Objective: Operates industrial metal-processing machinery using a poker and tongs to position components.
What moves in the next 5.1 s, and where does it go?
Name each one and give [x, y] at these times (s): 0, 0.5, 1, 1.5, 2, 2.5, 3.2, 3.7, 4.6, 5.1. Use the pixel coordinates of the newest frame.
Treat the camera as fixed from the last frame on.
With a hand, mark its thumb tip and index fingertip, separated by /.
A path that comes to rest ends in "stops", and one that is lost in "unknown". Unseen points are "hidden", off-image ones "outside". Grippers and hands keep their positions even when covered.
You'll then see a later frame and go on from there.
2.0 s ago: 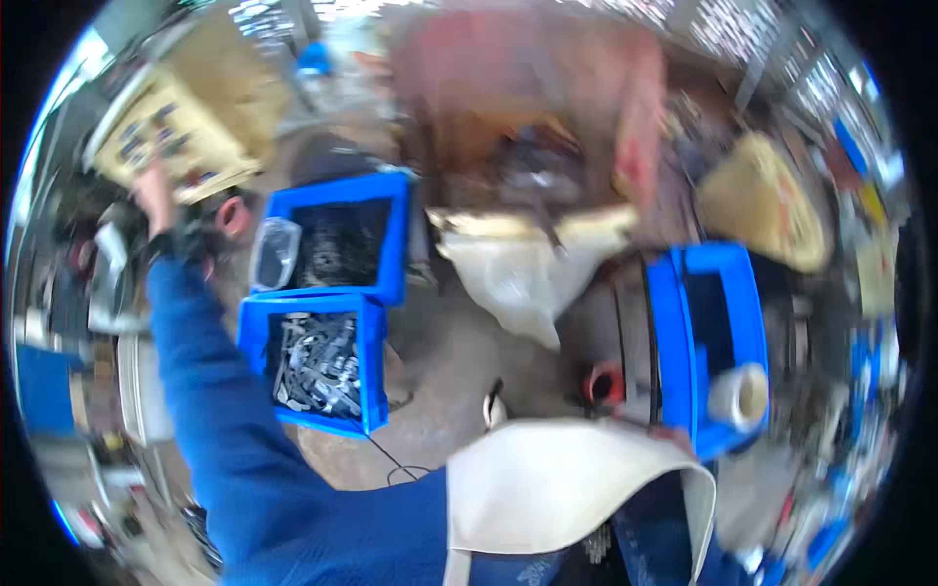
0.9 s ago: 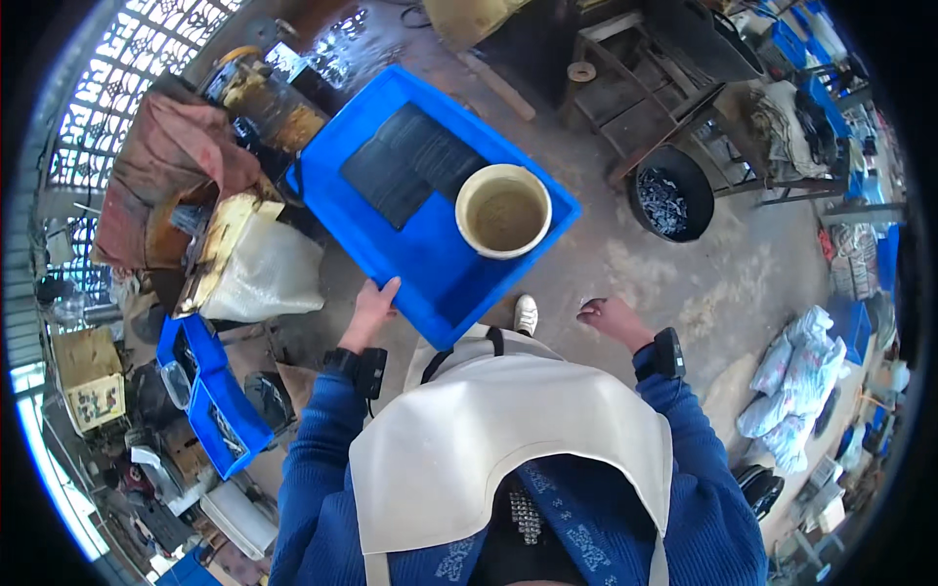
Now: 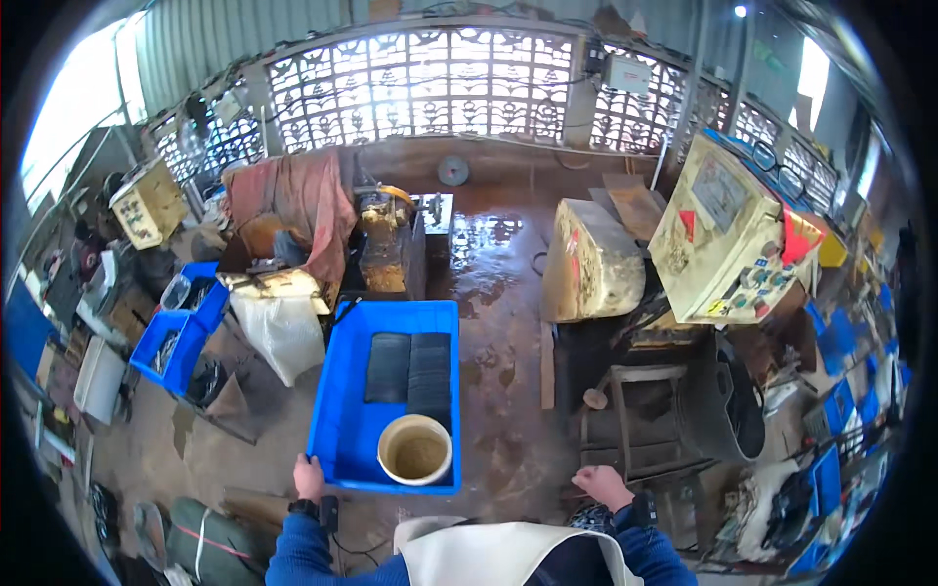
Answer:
left hand: [316, 457]/[310, 459] [314, 473]/[305, 465] [320, 491]/[305, 492] [354, 496]/[346, 505] [371, 213]/[357, 218] [424, 101]/[398, 95] [406, 69]/[388, 58] [411, 42]/[408, 23] [391, 145]/[383, 146] [397, 152]/[389, 153]
right hand: [576, 480]/[580, 479] [530, 398]/[532, 395] [519, 313]/[527, 311] [490, 257]/[499, 258] [453, 203]/[459, 207] [427, 166]/[429, 169] [412, 84]/[407, 83] [428, 75]/[426, 73] [340, 176]/[341, 178] [341, 168]/[337, 168]

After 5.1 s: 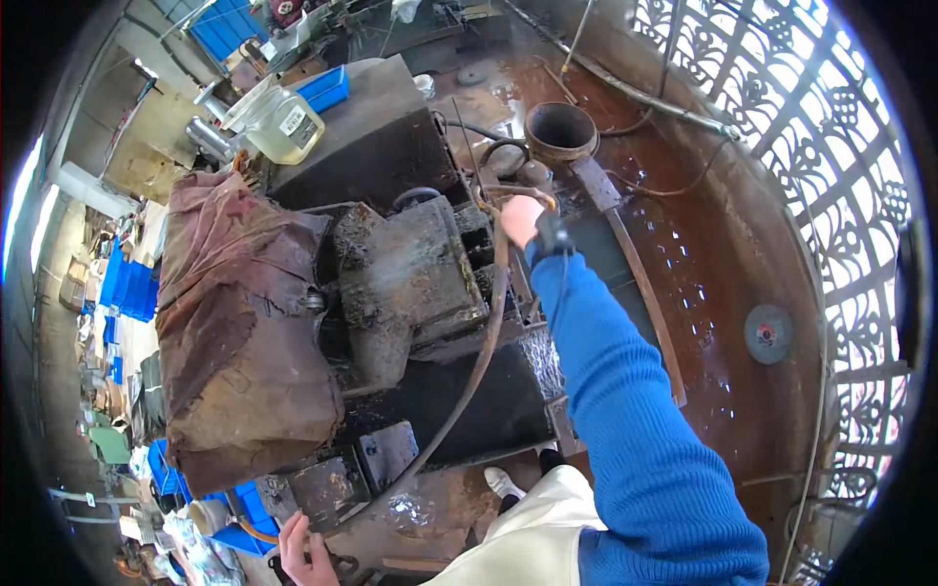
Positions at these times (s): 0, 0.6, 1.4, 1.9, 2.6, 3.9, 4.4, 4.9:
small metal handwheel: hidden [515, 230] [538, 218] [529, 227] [532, 221] [531, 227] [540, 222] [540, 222]
left hand: [314, 537]/[302, 521] [327, 557]/[317, 544] [339, 545]/[331, 533] [353, 549]/[348, 539] [363, 542]/[358, 534] [372, 536]/[368, 526] [377, 532]/[374, 521] [381, 535]/[377, 525]
right hand: [511, 208]/[509, 196] [520, 232]/[522, 222] [536, 202]/[538, 205] [521, 201]/[524, 196] [527, 215]/[530, 207] [539, 218]/[544, 217] [550, 226]/[554, 225] [558, 238]/[560, 227]

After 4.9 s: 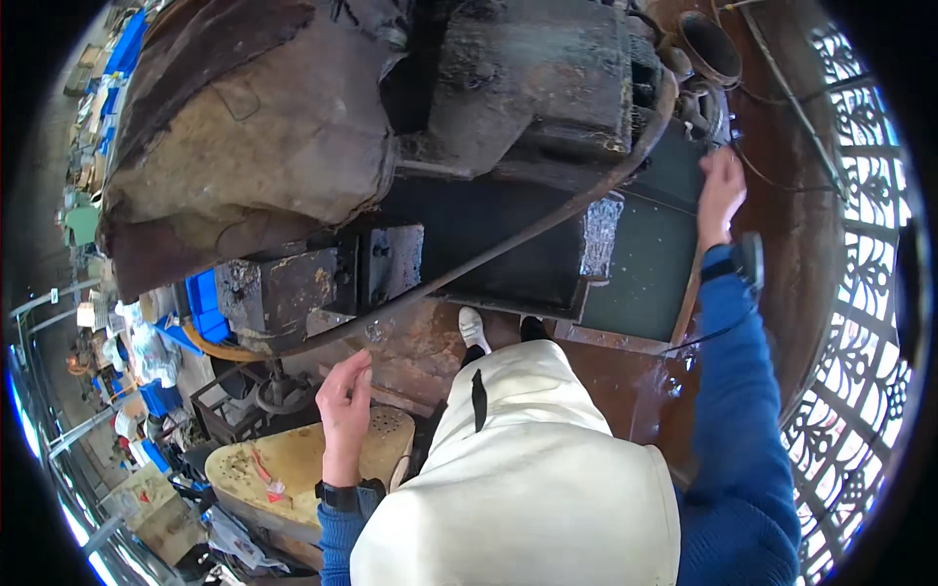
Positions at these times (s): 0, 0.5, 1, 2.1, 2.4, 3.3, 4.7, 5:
left hand: [365, 372]/[365, 357] [372, 373]/[371, 357] [379, 372]/[379, 355] [393, 379]/[394, 364] [397, 380]/[398, 366] [416, 355]/[417, 341] [417, 354]/[417, 339] [408, 360]/[408, 346]
right hand: [719, 141]/[721, 132] [720, 148]/[720, 143] [715, 157]/[712, 151] [723, 98]/[722, 107] [701, 79]/[708, 84] [713, 132]/[723, 118] [702, 83]/[706, 85] [720, 124]/[726, 113]

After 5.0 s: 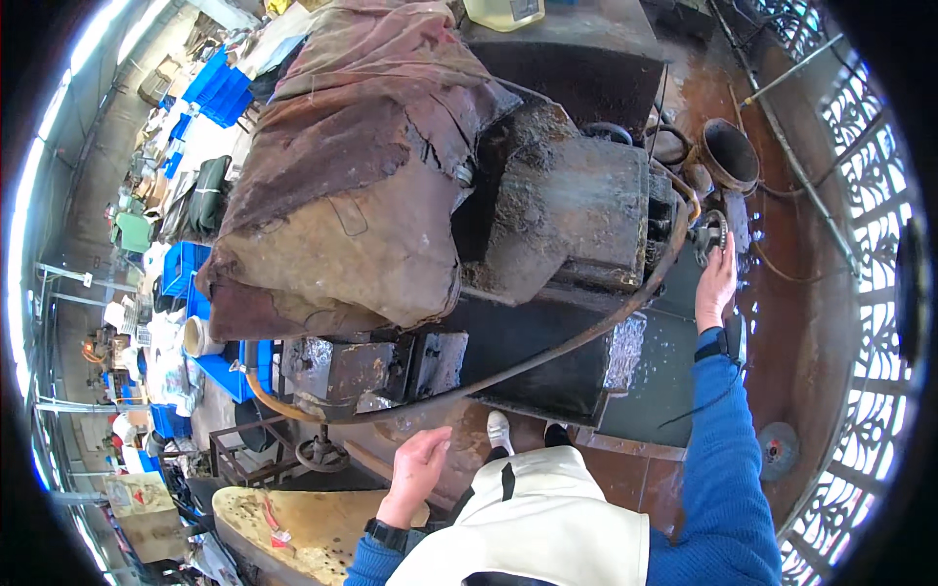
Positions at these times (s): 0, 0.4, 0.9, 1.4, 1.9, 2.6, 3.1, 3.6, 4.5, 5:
left hand: [446, 445]/[448, 434] [435, 446]/[436, 435] [352, 394]/[353, 382] [313, 360]/[313, 348] [310, 349]/[307, 339] [332, 343]/[329, 333] stops
right hand: [723, 247]/[730, 235] [702, 305]/[704, 299] [645, 410]/[647, 409] [639, 449]/[640, 453] [629, 473]/[625, 477] [638, 442]/[635, 446] [651, 404]/[649, 408] [636, 471]/[635, 475] [609, 497]/[609, 502] [605, 496]/[604, 493]

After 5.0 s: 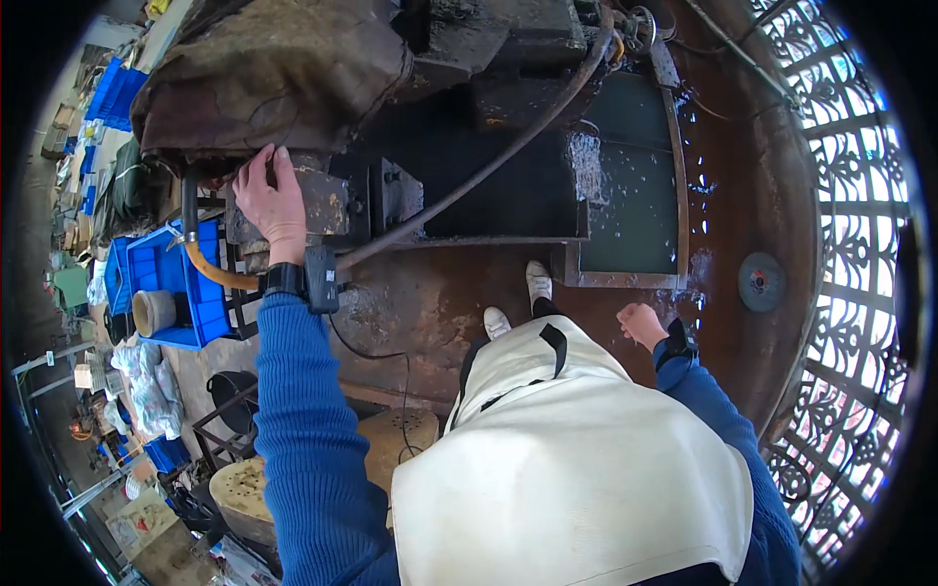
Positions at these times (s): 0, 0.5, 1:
right hand: [620, 325]/[617, 323] [676, 146]/[671, 163] [629, 1]/[642, 9]

